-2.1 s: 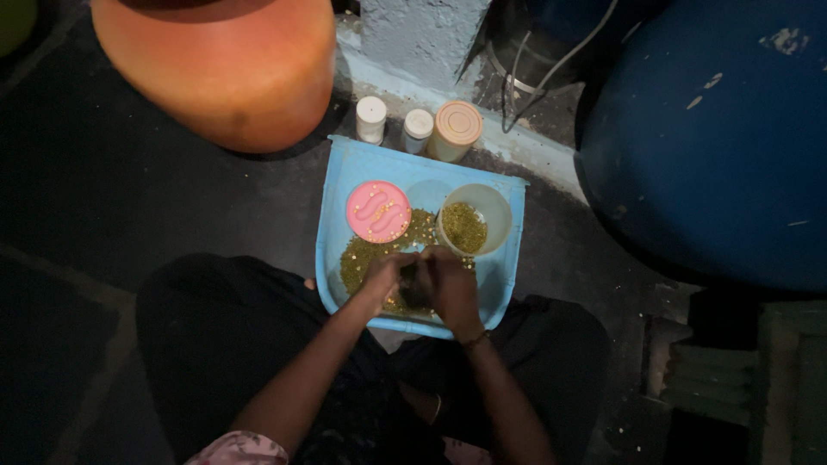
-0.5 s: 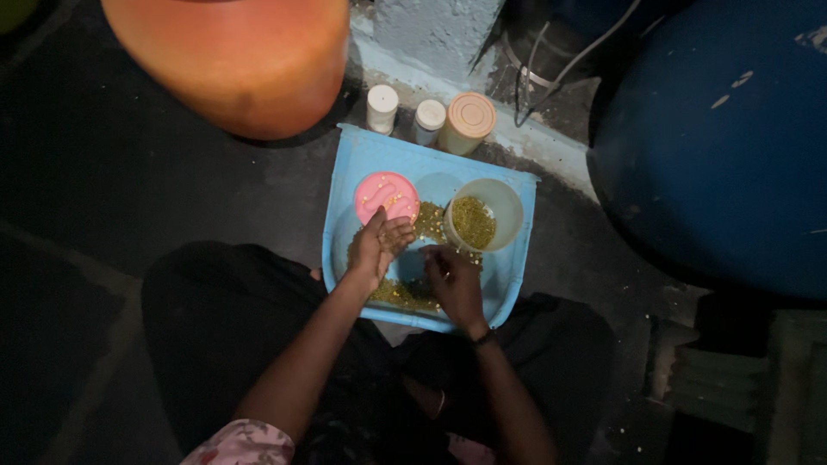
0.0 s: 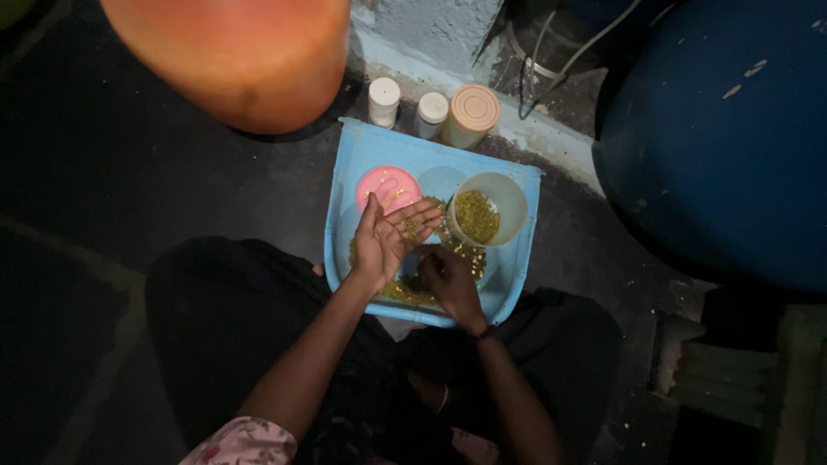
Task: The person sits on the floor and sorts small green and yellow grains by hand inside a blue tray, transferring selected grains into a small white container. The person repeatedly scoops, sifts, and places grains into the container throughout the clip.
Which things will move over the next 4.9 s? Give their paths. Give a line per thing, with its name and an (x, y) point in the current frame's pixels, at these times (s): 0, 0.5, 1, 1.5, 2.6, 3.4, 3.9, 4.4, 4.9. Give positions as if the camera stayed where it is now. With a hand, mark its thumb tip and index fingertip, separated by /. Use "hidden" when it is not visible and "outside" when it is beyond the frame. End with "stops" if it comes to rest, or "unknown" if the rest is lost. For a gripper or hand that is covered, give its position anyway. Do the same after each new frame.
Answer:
green and yellow grains: (398, 235) (420, 262) (439, 270) (450, 268) (486, 224) (414, 278) (421, 273) (421, 280) (441, 256)
left hand: (369, 192)/(428, 203) (396, 212)/(450, 230) (440, 250)/(447, 269) (428, 230)/(452, 243) (427, 232)/(451, 246) (419, 239)/(433, 247) (418, 247)/(431, 249) (419, 248)/(429, 250) (411, 236)/(426, 246)
right hand: (425, 261)/(419, 253) (423, 294)/(415, 285) (443, 261)/(434, 260) (474, 306)/(439, 270) (545, 224)/(505, 202) (423, 304)/(434, 285) (420, 285)/(420, 274) (415, 304)/(408, 290) (444, 264)/(434, 236)

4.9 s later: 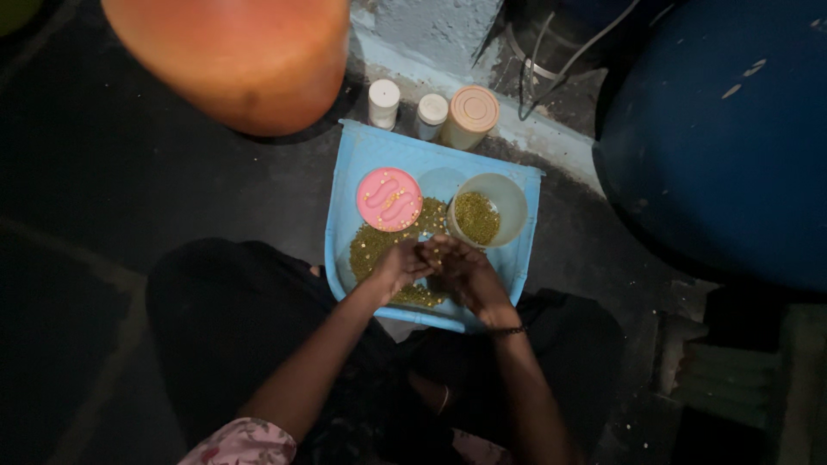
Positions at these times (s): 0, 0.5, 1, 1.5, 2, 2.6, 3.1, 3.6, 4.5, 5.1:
left hand: (412, 238)/(428, 247) (417, 240)/(417, 262) (430, 255)/(437, 236) (432, 258)/(435, 246) (429, 263)/(434, 252) (432, 257)/(435, 250) (428, 259)/(430, 250) (421, 236)/(422, 230) (420, 230)/(423, 217) (430, 274)/(432, 264)
right hand: (445, 265)/(435, 237) (441, 261)/(432, 240) (443, 260)/(439, 241) (445, 258)/(440, 238) (441, 258)/(435, 241) (443, 253)/(438, 239) (449, 248)/(438, 248) (440, 260)/(431, 248) (458, 239)/(434, 239) (456, 242)/(434, 240)

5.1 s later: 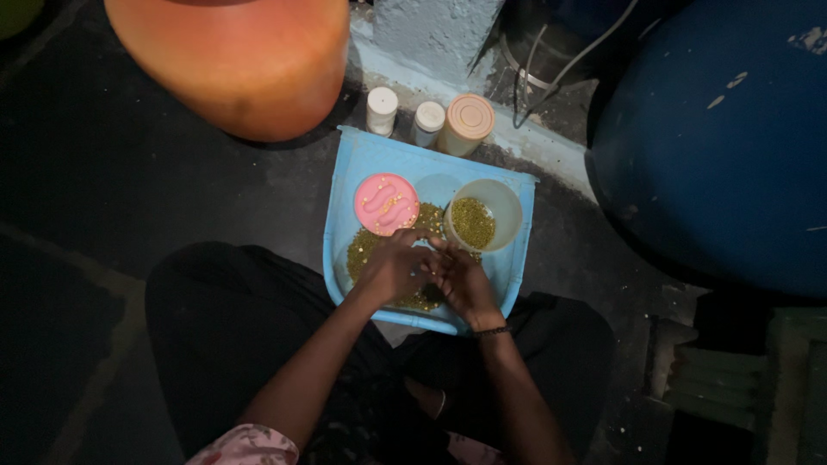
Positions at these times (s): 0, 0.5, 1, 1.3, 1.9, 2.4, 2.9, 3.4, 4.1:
green and yellow grains: (446, 267) (445, 266) (445, 268) (422, 274) (393, 255) (394, 255) (417, 258) (410, 256) (439, 270)
left hand: (429, 277)/(431, 267) (417, 231)/(413, 226) (418, 234)/(415, 228) (417, 253)/(424, 263) (395, 232)/(412, 237) (397, 234)/(414, 237) (403, 231)/(423, 246) (399, 222)/(432, 233) (430, 238)/(454, 259)
right hand: (454, 245)/(432, 243) (436, 265)/(427, 248) (435, 263)/(425, 257) (427, 273)/(427, 269) (433, 277)/(435, 267) (414, 300)/(421, 297) (436, 258)/(430, 244) (446, 254)/(439, 244) (431, 275)/(421, 275)

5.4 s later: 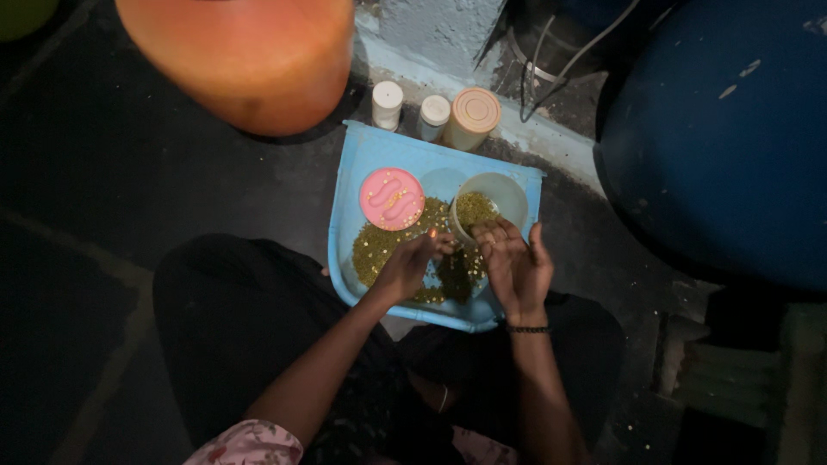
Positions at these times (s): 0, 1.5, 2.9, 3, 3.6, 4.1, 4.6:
green and yellow grains: (498, 245) (430, 281) (451, 264) stops
left hand: (435, 240)/(450, 239) (427, 242)/(433, 242) (436, 269)/(436, 256) (436, 272)/(435, 256) (435, 274)/(431, 261) (427, 253)/(434, 241) (439, 260)/(439, 241)
right hand: (542, 220)/(490, 209) (424, 291)/(424, 284) (451, 257)/(438, 247) (453, 257)/(437, 250) (452, 257)/(437, 254) (456, 260)/(439, 241) (451, 264)/(438, 245)

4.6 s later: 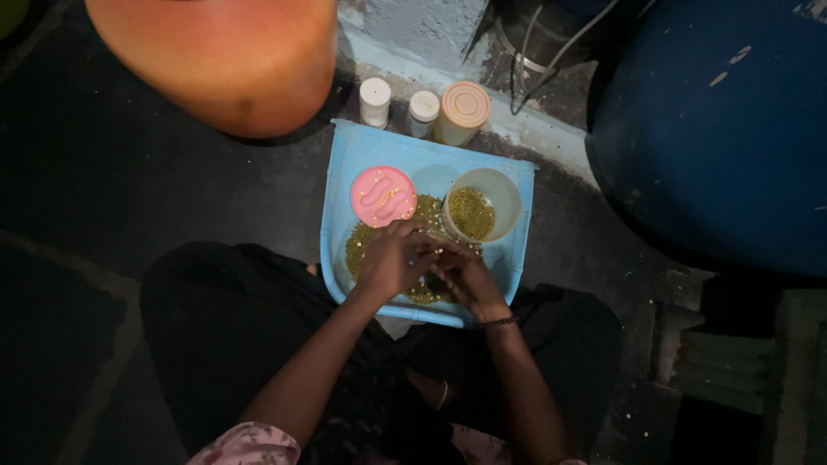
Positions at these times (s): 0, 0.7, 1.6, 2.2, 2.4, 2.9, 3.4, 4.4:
left hand: (432, 259)/(432, 239) (430, 259)/(431, 247) (424, 249)/(428, 231) (426, 254)/(431, 241) (424, 254)/(430, 239) (423, 258)/(431, 241) (426, 253)/(430, 243) (398, 216)/(403, 209)
right hand: (445, 261)/(431, 243) (437, 267)/(423, 251) (433, 257)/(423, 250) (431, 259)/(421, 249) stops

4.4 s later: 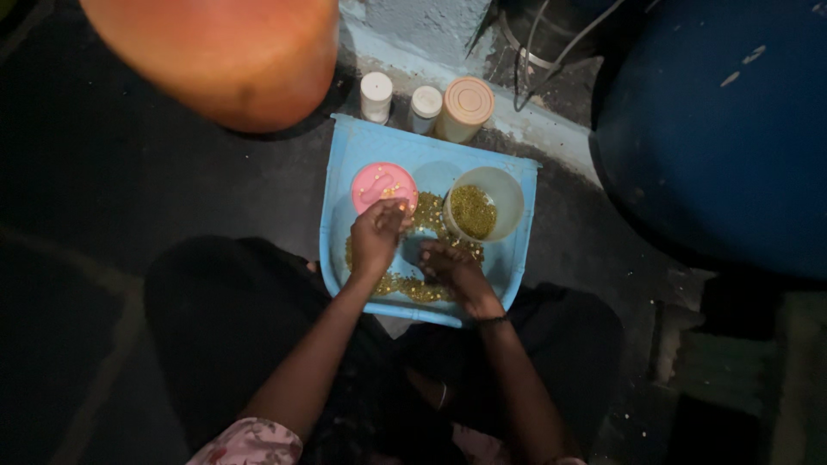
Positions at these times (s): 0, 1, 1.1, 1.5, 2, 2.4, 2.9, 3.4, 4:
green and yellow grains: (447, 262) (474, 211) (446, 262) (444, 265) (433, 262) (431, 254) (444, 255) stops
left hand: (399, 211)/(404, 204) (412, 224)/(418, 219) (411, 223)/(418, 220) (413, 225)/(419, 223) (410, 229)/(420, 232) (406, 230)/(425, 244) (409, 227)/(418, 225) (434, 246)/(425, 236) (433, 246)/(424, 240)
right hand: (428, 257)/(421, 247) (536, 222)/(505, 206) (506, 226)/(478, 218) (437, 279)/(448, 253) (430, 269)/(417, 260) (442, 248)/(423, 230) (438, 246)/(422, 240) (454, 230)/(424, 237) (456, 232)/(435, 238)

